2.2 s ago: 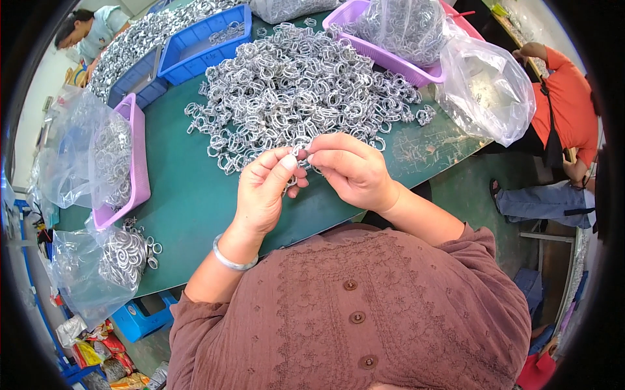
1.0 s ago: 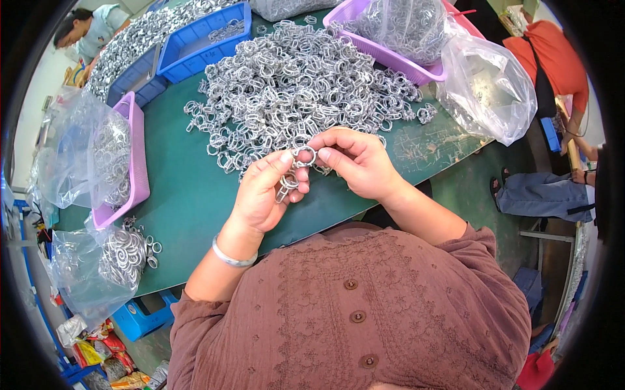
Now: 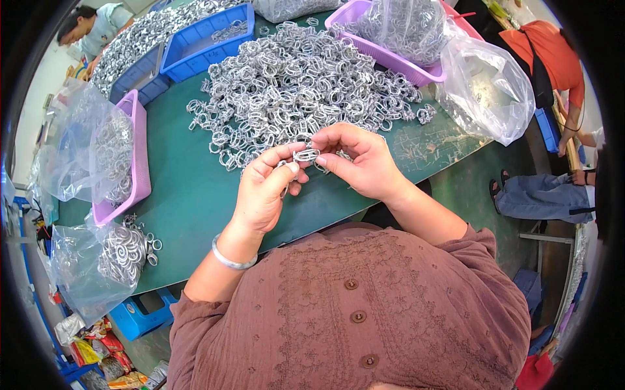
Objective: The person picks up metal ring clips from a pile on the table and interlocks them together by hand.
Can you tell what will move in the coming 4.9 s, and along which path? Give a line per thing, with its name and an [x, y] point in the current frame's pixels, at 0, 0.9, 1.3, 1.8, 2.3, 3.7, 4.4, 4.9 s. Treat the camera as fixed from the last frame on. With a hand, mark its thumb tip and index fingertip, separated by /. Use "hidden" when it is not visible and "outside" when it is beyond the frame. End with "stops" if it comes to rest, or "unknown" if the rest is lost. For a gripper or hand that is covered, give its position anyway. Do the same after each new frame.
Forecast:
bunch of metal ring clips: [284, 183] [270, 177] [264, 179] [283, 185] [291, 185] [292, 187] [292, 189] [284, 180]
silver metal ring clip: [306, 155] [276, 154] [266, 167] hidden hidden hidden hidden hidden
silver metal ring clip: hidden hidden hidden [301, 144] [303, 154] [311, 164] stops
left hand: [295, 163]/[302, 145] [268, 160]/[277, 143] [249, 161]/[263, 146] [280, 159]/[289, 156] [287, 152]/[300, 160] [294, 162]/[304, 148] [292, 162]/[307, 151] [303, 166]/[306, 154]
right hand: [323, 158]/[317, 141] [346, 137]/[342, 121] [325, 149]/[324, 134] [314, 153]/[316, 137] [320, 161]/[315, 146] [326, 161]/[315, 168] [330, 165]/[317, 167] [326, 178]/[322, 170]

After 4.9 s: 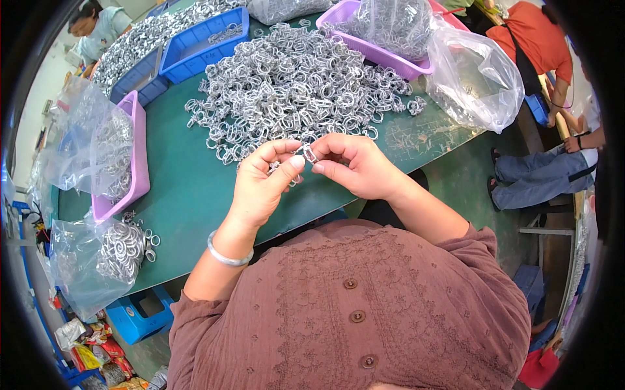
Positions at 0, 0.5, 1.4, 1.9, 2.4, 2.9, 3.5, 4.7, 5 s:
bunch of metal ring clips: [277, 170] [290, 178] [244, 165] hidden hidden hidden hidden hidden hidden
silver metal ring clip: [307, 154] [307, 157] [243, 149] hidden hidden hidden hidden hidden hidden
silver metal ring clip: hidden hidden hidden hidden hidden [294, 145] [304, 143] [307, 144] [309, 146]
left hand: [295, 155]/[298, 145] [294, 159]/[297, 143] [221, 150]/[241, 144] [60, 134]/[61, 133] [140, 130]/[135, 118] [286, 164]/[280, 138] [289, 150]/[296, 133] [303, 155]/[300, 131] [302, 160]/[297, 133]
right hand: [318, 167]/[314, 159] [317, 170]/[316, 138] [322, 168]/[313, 137] [331, 165]/[327, 143] [298, 159]/[299, 147] [306, 142]/[308, 139] [316, 144]/[315, 144] [321, 152]/[323, 142] [322, 154]/[323, 142]

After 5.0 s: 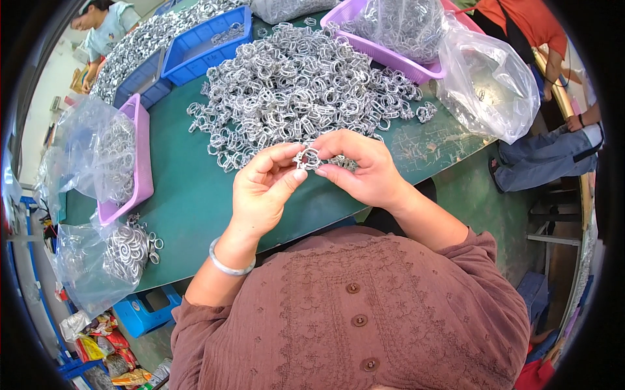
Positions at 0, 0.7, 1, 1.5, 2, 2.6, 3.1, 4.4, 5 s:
left hand: [302, 173]/[297, 144] [301, 174]/[297, 148] [300, 172]/[299, 149] [298, 173]/[299, 150] [300, 177]/[302, 154] [298, 179]/[293, 155] [300, 178]/[295, 155] [284, 165]/[305, 163] [284, 166]/[306, 170]
right hand: [323, 167]/[324, 155] [324, 166]/[321, 142] [326, 163]/[321, 141] [327, 165]/[320, 147] [325, 169]/[322, 150] [321, 178]/[305, 164] [321, 178]/[308, 166] [324, 162]/[316, 150] [326, 164]/[318, 153]

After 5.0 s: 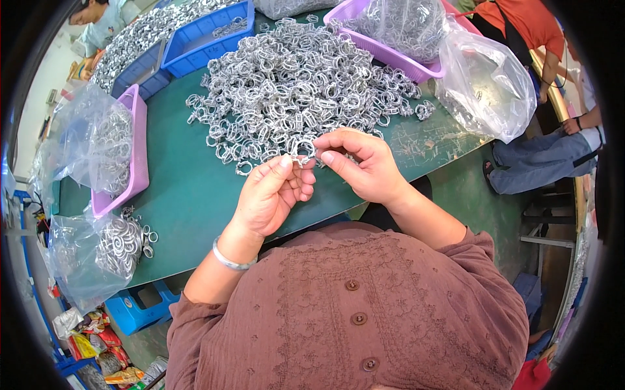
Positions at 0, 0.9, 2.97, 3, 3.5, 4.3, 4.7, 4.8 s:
silver metal ring clip: [304, 152] [304, 154] [310, 162] [311, 162] [312, 162] [312, 164] [309, 164] [298, 161]
left hand: [285, 157]/[307, 162] [288, 160]/[304, 163] [303, 174]/[307, 155] [303, 174]/[306, 155] [306, 178]/[304, 155] [304, 176]/[302, 154] [302, 177]/[298, 152] [293, 173]/[291, 150]
right hand: [327, 156]/[320, 145] [327, 159]/[320, 148] [321, 165]/[317, 152] [322, 164]/[317, 152] [327, 166]/[319, 153] [325, 168]/[321, 158] [324, 166]/[321, 159] [326, 157]/[324, 149]

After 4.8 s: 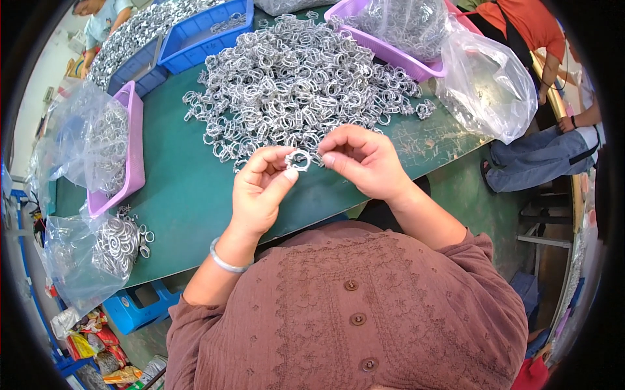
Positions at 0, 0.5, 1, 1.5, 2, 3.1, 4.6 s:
silver metal ring clip: [299, 160] [278, 175] [279, 185] [271, 176] [272, 177] [270, 175] [281, 185]
silver metal ring clip: hidden hidden [303, 143] [311, 153] [307, 155] [302, 156] [292, 154]
left hand: [294, 172]/[292, 149] [270, 167]/[280, 152] [280, 155]/[291, 151] [295, 167]/[297, 156] [300, 172]/[296, 154] [297, 170]/[291, 147] [276, 158]/[291, 149]
right hand: [327, 156]/[326, 147] [318, 119]/[322, 113] [318, 147]/[315, 137] [320, 154]/[313, 144] [320, 160]/[317, 149] [318, 163]/[318, 141] unknown

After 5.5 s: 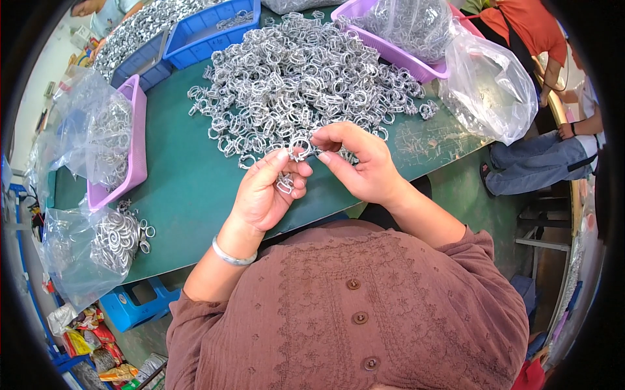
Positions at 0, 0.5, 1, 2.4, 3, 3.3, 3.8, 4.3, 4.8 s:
silver metal ring clip: [285, 182] [286, 185] [286, 186] hidden [285, 169] [283, 164] hidden hidden hidden
left hand: [280, 151]/[299, 151] [284, 149]/[299, 159] [286, 149]/[300, 163] [296, 176]/[296, 166] [311, 167]/[305, 139] [307, 160]/[300, 145] [311, 159]/[303, 155] [310, 157]/[304, 157] [309, 154]/[308, 150]

